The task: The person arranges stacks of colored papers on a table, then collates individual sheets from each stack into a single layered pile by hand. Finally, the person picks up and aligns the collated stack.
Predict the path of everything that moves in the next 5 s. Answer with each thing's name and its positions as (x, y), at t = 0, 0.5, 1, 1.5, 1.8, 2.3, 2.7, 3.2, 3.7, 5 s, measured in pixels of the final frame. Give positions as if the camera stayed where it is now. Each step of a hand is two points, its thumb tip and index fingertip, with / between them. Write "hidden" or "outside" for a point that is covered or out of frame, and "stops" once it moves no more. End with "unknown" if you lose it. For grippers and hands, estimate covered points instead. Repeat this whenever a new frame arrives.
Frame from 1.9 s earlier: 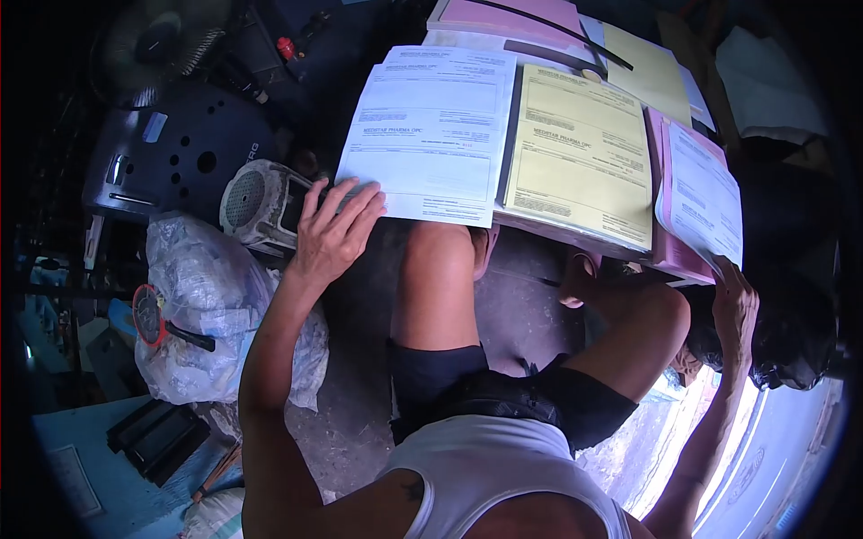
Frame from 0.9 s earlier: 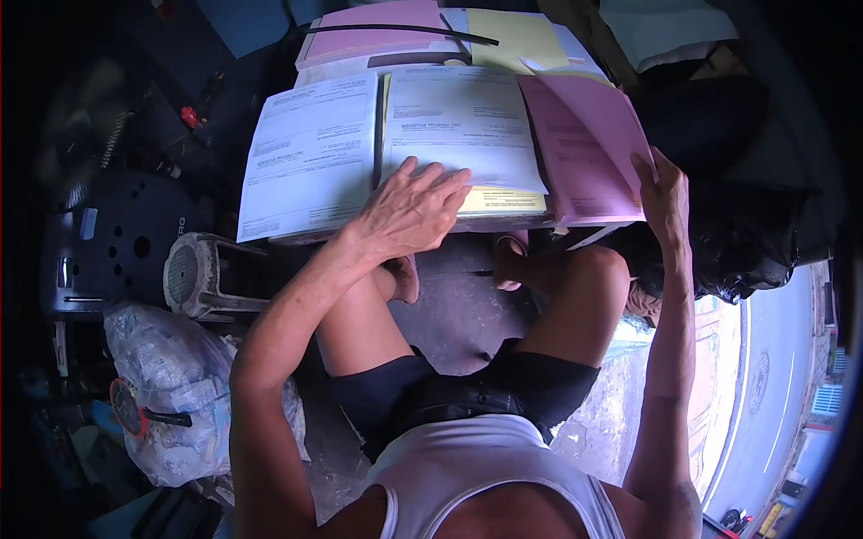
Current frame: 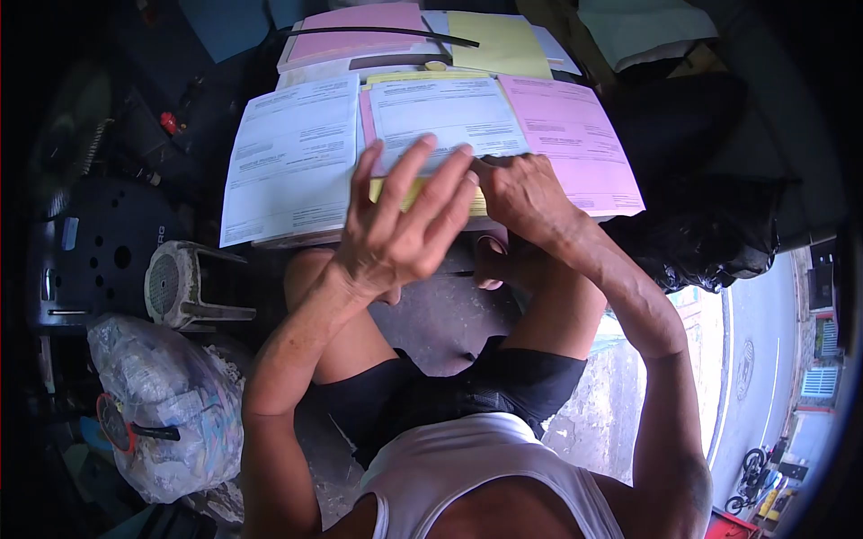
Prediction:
collated stack of colored forms: (442, 121) (534, 103) (574, 142) (574, 139) (573, 133) (589, 126) (504, 92) (442, 134) (497, 113) (568, 136)
white printed sheet: (293, 159) (293, 159) (293, 159) (290, 174) (289, 161) (412, 111) (436, 147) (365, 152) hidden hidden
left hand: (460, 213)/(463, 191) (566, 226)/(569, 198) (569, 213)/(570, 199) (267, 263)/(257, 232) (263, 214)/(266, 193) (421, 198)/(427, 182) (417, 233)/(428, 210) (417, 212)/(415, 192) (566, 234)/(570, 192) (263, 233)/(264, 212)
right hand: (482, 189)/(473, 168) (608, 137)/(588, 122) (613, 222)/(608, 196) (625, 205)/(611, 189) (623, 196)/(614, 184) (629, 160)/(630, 163) (553, 126)/(550, 115) (467, 216)/(470, 187) (566, 142)/(549, 124) (623, 202)/(617, 191)

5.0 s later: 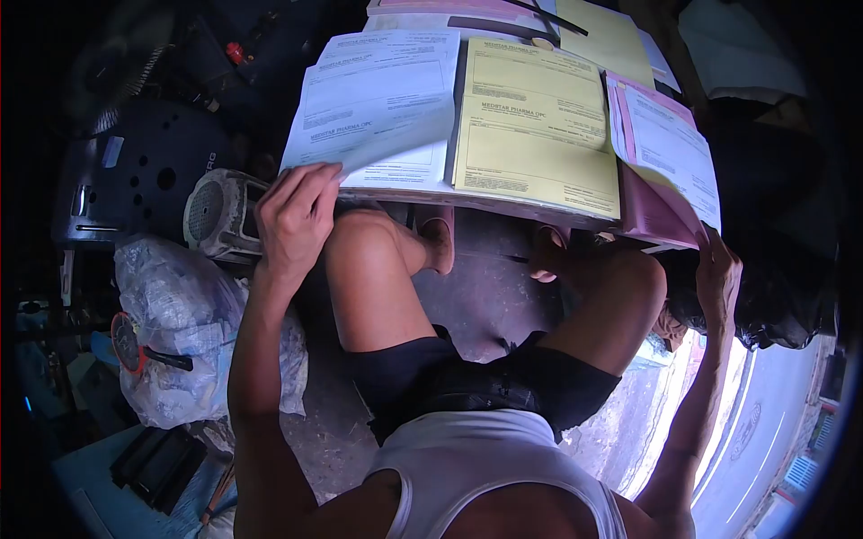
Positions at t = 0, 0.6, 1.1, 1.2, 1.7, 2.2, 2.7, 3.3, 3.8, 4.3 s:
collated stack of colored forms: (667, 155) (696, 142) (567, 115) (561, 117) (570, 114) (661, 147) (667, 160) (667, 148) (694, 144) (561, 116)
white printed sheet: (375, 115) (547, 107) (465, 120) (462, 122) hidden hidden hidden hidden hidden hidden
white printed sheet: hidden (376, 108) (376, 108) (376, 108) (376, 108) (376, 108) (376, 108) (399, 95) (542, 117) (463, 120)
left hand: (334, 178)/(340, 156) (513, 199)/(528, 172) (507, 213)/(515, 199) (502, 210)/(510, 197) (622, 280)/(643, 255) (641, 252)/(641, 236) (528, 231)/(529, 183) (379, 140)/(401, 107) (503, 201)/(518, 180) (506, 216)/(509, 200)
right hand: (704, 239)/(701, 225) (720, 179)/(720, 171) (590, 180)/(581, 164) (577, 199)/(575, 179) (618, 151)/(603, 121) (704, 227)/(694, 207) (698, 246)/(690, 225) (708, 221)/(706, 214) (723, 178)/(720, 174) (591, 178)/(577, 160)

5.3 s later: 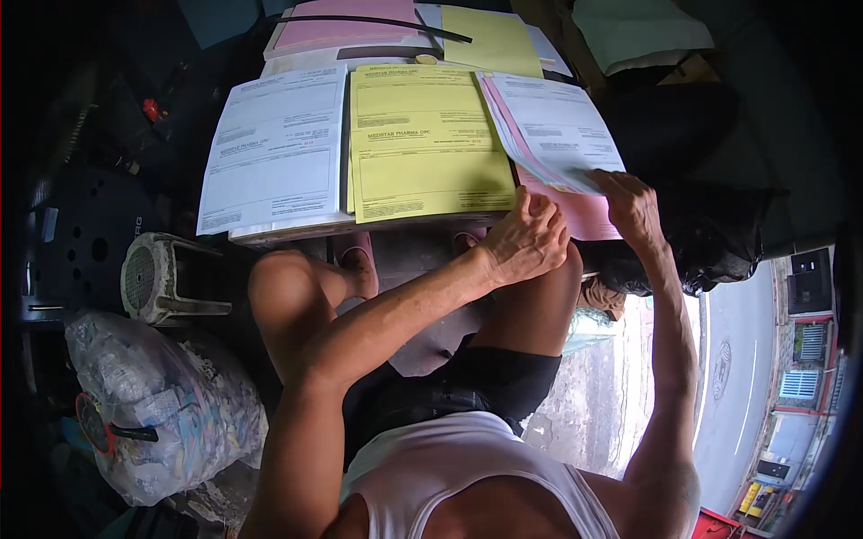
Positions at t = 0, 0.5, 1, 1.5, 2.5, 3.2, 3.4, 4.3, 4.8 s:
collated stack of colored forms: (556, 132) (566, 159) (565, 151) (593, 133) (442, 127) (540, 113) (564, 149) (562, 142) (593, 122)
white printed sheet: (276, 148) (276, 148) (274, 158) (395, 109) hidden hidden hidden hidden hidden
white printed sheet: hidden hidden hidden (271, 154) (271, 154) (271, 154) (271, 154) (272, 155) (411, 116)
left hand: (552, 236)/(551, 220) (417, 235)/(411, 186) (230, 222)/(233, 206) (394, 183)/(414, 160) (408, 200)/(415, 187) (549, 235)/(554, 211) (554, 234)/(556, 219) (239, 218)/(241, 200) (406, 207)/(419, 187)
right hand: (610, 187)/(595, 172) (611, 225)/(598, 207) (610, 213)/(602, 198) (628, 169)/(627, 160) (463, 191)/(469, 177) (606, 159)/(586, 143) (613, 211)/(602, 195) (622, 202)/(614, 190) (628, 153)/(627, 141)

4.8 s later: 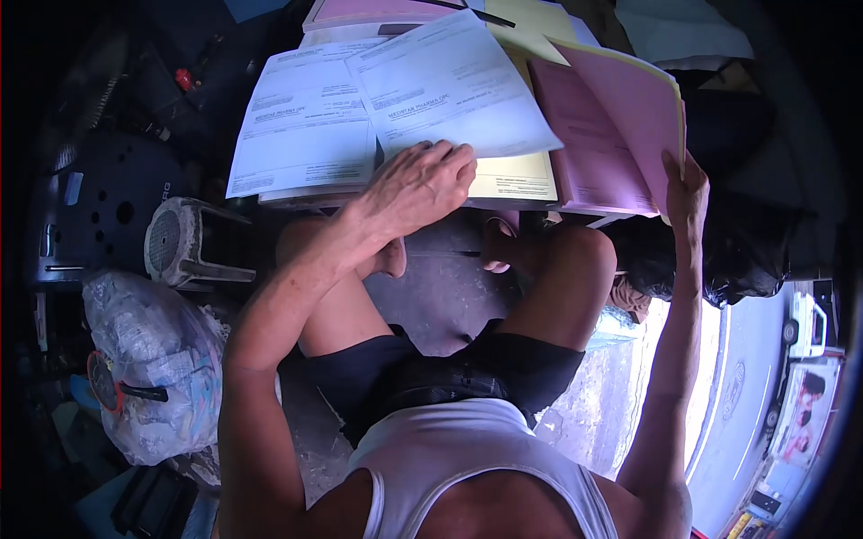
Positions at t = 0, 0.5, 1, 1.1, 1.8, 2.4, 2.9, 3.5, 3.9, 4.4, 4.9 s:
collated stack of colored forms: (634, 115) (478, 103) (472, 105) (475, 101) (478, 88) (594, 128) (613, 159) (614, 157) (607, 122) (622, 44) (579, 91)
white printed sheet: (452, 92) (391, 120) hidden hidden hidden hidden hidden hidden hidden hidden hidden
left hand: (442, 180)/(457, 162) (442, 199)/(452, 184) (446, 177)/(447, 170) (449, 170)/(449, 163) (478, 161)/(490, 145) (583, 218)/(584, 205) (624, 302)/(631, 279) outside outside (485, 164)/(469, 113) (513, 54)/(507, 48)
right hand: (667, 149)/(666, 137) (524, 150)/(499, 135) (490, 188)/(496, 154) (490, 185)/(496, 150) (512, 140)/(505, 133) (647, 184)/(631, 165) (632, 235)/(633, 208) (648, 229)/(639, 206) (669, 190)/(659, 159) (734, 54)/(728, 26) (663, 118)/(657, 96)

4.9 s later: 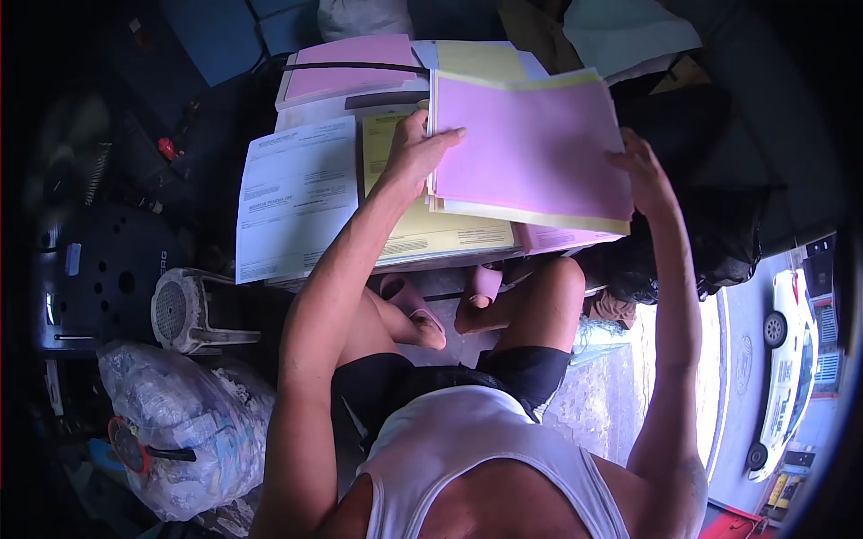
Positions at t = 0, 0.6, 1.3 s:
collated stack of colored forms: (529, 148) (538, 174) (592, 134)
left hand: (465, 128)/(459, 119) (481, 124)/(474, 132) (532, 95)/(536, 31)
right hand: (610, 154)/(603, 131) (595, 159)/(596, 156) (647, 151)/(685, 118)

